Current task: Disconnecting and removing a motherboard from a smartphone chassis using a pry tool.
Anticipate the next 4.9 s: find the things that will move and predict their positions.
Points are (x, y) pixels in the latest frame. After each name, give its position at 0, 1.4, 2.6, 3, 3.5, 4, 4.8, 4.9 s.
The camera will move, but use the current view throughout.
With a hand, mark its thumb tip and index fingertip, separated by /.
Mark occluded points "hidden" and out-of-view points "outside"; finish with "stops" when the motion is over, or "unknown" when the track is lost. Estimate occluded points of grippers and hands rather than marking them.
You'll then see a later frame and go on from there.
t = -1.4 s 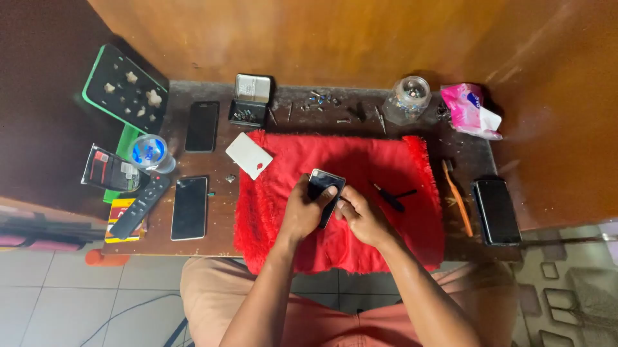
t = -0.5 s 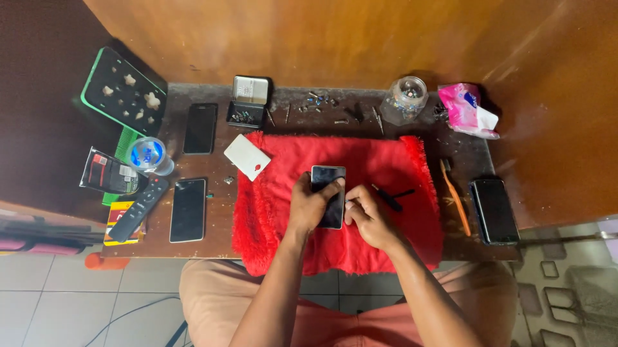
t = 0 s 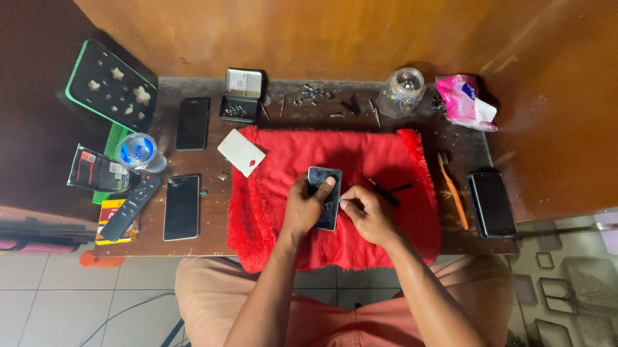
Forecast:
smartphone body with screen and motherboard: (323, 198) (317, 195) (313, 193) stops
blue pry tool: (348, 202) (343, 214) (345, 213) stops
left hand: (334, 178)/(328, 181) (326, 174)/(320, 179) (314, 168)/(311, 176) (316, 168)/(313, 176) (319, 165)/(315, 173) (315, 167)/(313, 175) (337, 180)/(311, 174) (342, 181)/(312, 172)
right hand: (343, 205)/(341, 201) (336, 217)/(333, 214) (335, 214)/(329, 209) (337, 213)/(330, 212) (338, 211)/(332, 209) (334, 216)/(328, 214) (338, 213)/(333, 210) (340, 214)/(334, 211)

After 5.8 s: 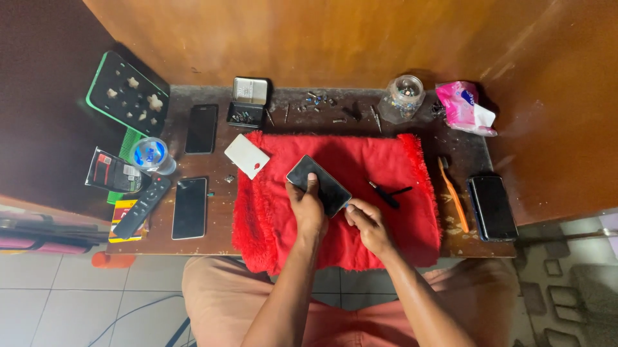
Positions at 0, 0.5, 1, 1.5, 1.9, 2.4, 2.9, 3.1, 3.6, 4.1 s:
smartphone body with screen and motherboard: (319, 185) (319, 185) (319, 187) (329, 198) (330, 214) (328, 205) (325, 207) stops
blue pry tool: (350, 206) (349, 205) (353, 207) (365, 199) (361, 201) (355, 207) (352, 210) stops
left hand: (310, 171)/(305, 175) (309, 175)/(304, 180) (303, 179)/(303, 182) (318, 187)/(301, 175) (349, 231)/(331, 210) (338, 229)/(322, 203) (334, 231)/(320, 205) (334, 229)/(319, 204) (336, 229)/(314, 206) (337, 230)/(319, 204)
right hand: (350, 207)/(341, 212) (351, 207)/(345, 211) (345, 210)/(341, 209) (358, 206)/(362, 209) (355, 205)/(357, 205) (356, 209)/(358, 222) (349, 215)/(345, 224) (350, 215)/(340, 215) (348, 213)/(336, 206) (346, 214)/(336, 215)

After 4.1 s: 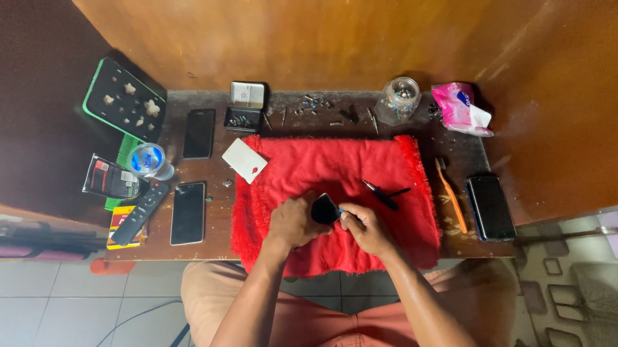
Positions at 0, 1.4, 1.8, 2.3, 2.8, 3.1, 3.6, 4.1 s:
blue pry tool: (348, 215) (347, 209) (346, 205) (346, 204) (345, 202) (347, 204) (351, 207) (349, 214)
left hand: (334, 232)/(317, 206) (342, 211)/(331, 196) (343, 198)/(332, 190) (342, 195)/(333, 189) (347, 192)/(337, 189) (346, 190)/(337, 187) (347, 190)/(336, 188) (344, 190)/(333, 191)
right hand: (344, 216)/(334, 217) (345, 216)/(332, 206) (345, 209)/(337, 213) (343, 211)/(337, 218) (343, 209)/(339, 216) (345, 209)/(345, 208) (346, 209)/(346, 211) (342, 213)/(340, 215)

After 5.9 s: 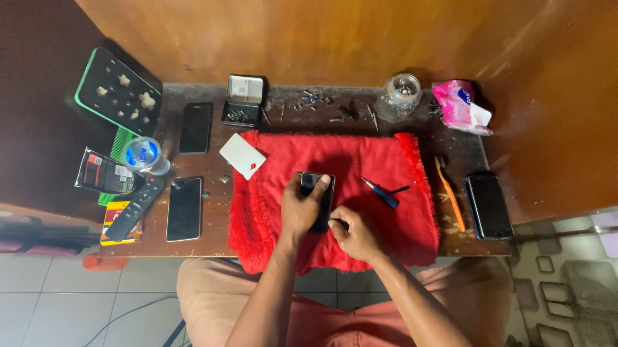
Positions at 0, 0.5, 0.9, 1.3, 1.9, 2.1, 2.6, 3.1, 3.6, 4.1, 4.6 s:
smartphone body with screen and motherboard: (316, 200) (311, 196) (296, 204) (292, 207) (286, 211) stops
white phone midframe: hidden hidden (321, 189) (326, 189) (328, 192) (331, 189) (406, 159) (399, 159) stops
blue pry tool: (340, 223) (343, 220) (354, 216) (364, 208) (365, 208) (368, 207) hidden hidden hidden hidden hidden
left hand: (329, 177)/(319, 181) (335, 181)/(313, 174) (284, 173)/(303, 165) (280, 175)/(298, 172) (276, 186)/(295, 169) (275, 184)/(294, 171) (270, 188)/(294, 166) (270, 182)/(296, 168) stops
right hand: (330, 224)/(328, 221) (331, 222)/(330, 219) (341, 215)/(341, 212) (352, 208)/(351, 210) (355, 207)/(353, 207) (357, 205)/(356, 203) (428, 175)/(425, 178) (414, 188)/(415, 185) (364, 213)/(362, 209) stops

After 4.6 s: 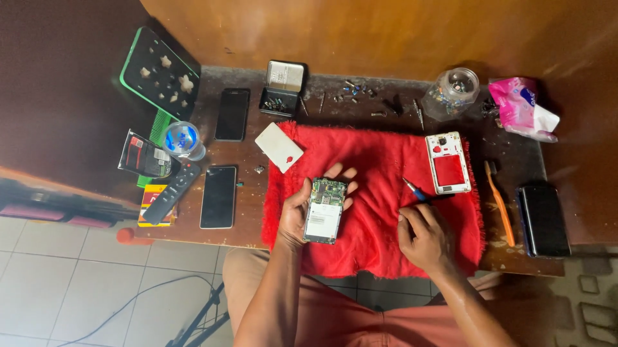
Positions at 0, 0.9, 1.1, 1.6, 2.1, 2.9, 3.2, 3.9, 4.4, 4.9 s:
left hand: (310, 176)/(341, 166) (311, 173)/(341, 167) (311, 173)/(340, 165) (315, 174)/(344, 167) (317, 173)/(346, 167) (319, 174)/(348, 168) stops
right hand: (402, 217)/(400, 214) (403, 217)/(397, 211) (403, 216)/(398, 210) (404, 217)/(398, 211) (401, 217)/(398, 211) (408, 216)/(409, 204) (423, 212)/(422, 208) (442, 208)/(436, 202) (442, 204)/(441, 200) (432, 199)/(425, 191)

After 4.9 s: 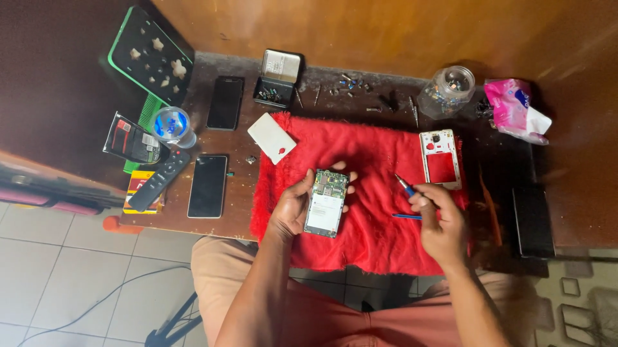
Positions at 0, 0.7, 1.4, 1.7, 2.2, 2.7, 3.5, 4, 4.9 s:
smartphone body with screen and motherboard: (326, 202) (331, 207) (333, 209) (334, 208) (334, 210) (334, 213) (333, 215) stops
left hand: (312, 167)/(343, 164) (349, 195)/(353, 174) (344, 200)/(347, 182) (346, 203)/(349, 186) (342, 204)/(345, 186) (343, 207)/(348, 186) (344, 210)/(351, 189) (344, 211)/(353, 189) (339, 216)/(352, 190)
right hand: (423, 197)/(416, 188) (359, 195)/(358, 191) (358, 194)/(359, 189) (360, 194)/(361, 190) (361, 197)/(362, 193) (361, 201)/(367, 196) (362, 209)/(365, 203) (359, 211)/(366, 205) (356, 213)/(361, 208)

